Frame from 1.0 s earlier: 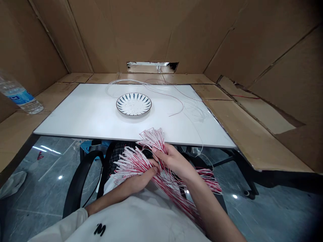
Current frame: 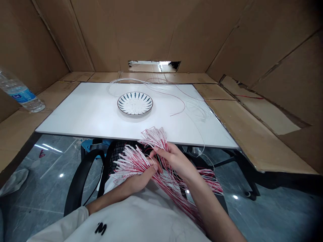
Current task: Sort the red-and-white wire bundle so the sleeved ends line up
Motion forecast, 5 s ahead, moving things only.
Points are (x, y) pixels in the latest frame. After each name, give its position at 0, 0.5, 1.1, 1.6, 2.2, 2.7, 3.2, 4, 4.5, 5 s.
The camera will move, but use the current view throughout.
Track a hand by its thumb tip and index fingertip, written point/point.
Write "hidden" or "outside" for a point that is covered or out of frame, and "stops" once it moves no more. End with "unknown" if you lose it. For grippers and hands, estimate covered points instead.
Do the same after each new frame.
left hand: (157, 163)/(158, 173) (155, 166)/(158, 174) (160, 172)/(157, 183) (156, 161)/(159, 173) (154, 158)/(159, 170) (155, 157)/(157, 165) (156, 161)/(155, 153) (156, 164)/(156, 169) (158, 164)/(160, 160) (158, 170)/(154, 176)
right hand: (153, 147)/(152, 156) (157, 144)/(162, 154) (150, 152)/(155, 158) (157, 144)/(162, 151) (156, 146)/(164, 157) (150, 153)/(153, 158) (152, 161)/(154, 163) (152, 156)/(154, 161) (149, 158)/(153, 161) (150, 150)/(149, 149)

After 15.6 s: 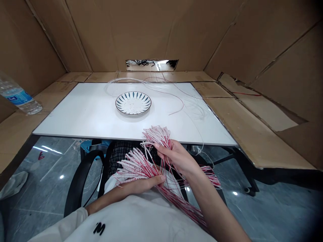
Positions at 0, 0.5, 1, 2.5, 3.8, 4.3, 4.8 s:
large red-and-white wire bundle: (146, 171) (147, 172) hidden (144, 172) (145, 172) (145, 173) (146, 165)
small red-and-white wire bundle: (164, 143) (164, 143) (158, 150) (159, 153) (162, 147) (168, 140) (184, 135)
right hand: (153, 144)/(160, 151) (154, 146)/(161, 155) (150, 159)/(152, 162) (150, 169)/(154, 168) (156, 155)/(151, 152) (160, 138)/(165, 147) (180, 134)/(192, 146)

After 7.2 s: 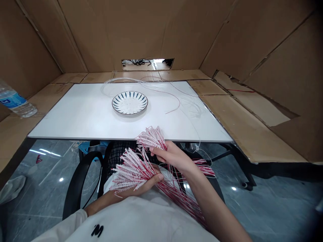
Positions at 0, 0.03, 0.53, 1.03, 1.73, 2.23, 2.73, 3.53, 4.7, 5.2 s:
large red-and-white wire bundle: hidden hidden hidden (144, 169) (140, 162) (142, 153) (153, 148) (150, 150) stops
small red-and-white wire bundle: (159, 144) (159, 144) (157, 150) (160, 145) (191, 128) (192, 132) (189, 138) (185, 138) (181, 135) (178, 136)
right hand: (149, 149)/(153, 156) (149, 149)/(152, 156) (148, 163)/(149, 162) (150, 152)/(153, 153) (183, 127)/(188, 137) (178, 133)/(186, 143) (171, 142)/(176, 148) (168, 139)/(170, 150) (168, 135)/(161, 140) (166, 136)/(160, 135)

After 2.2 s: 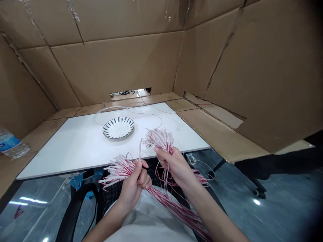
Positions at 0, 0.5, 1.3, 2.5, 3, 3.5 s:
large red-and-white wire bundle: (129, 172) (138, 165) (137, 168) (139, 169) (140, 170) (142, 171)
small red-and-white wire bundle: (165, 145) (164, 151) (161, 151) (158, 150) stops
left hand: (140, 161)/(146, 167) (154, 157)/(149, 173) (151, 156)/(154, 172) (154, 159)/(153, 155) (156, 160)/(156, 155) (160, 160)/(157, 149)
right hand: (153, 148)/(164, 155) (150, 157)/(157, 162) (147, 155)/(153, 165) (147, 151)/(144, 157) (147, 152)/(144, 153) (147, 151)/(144, 152)

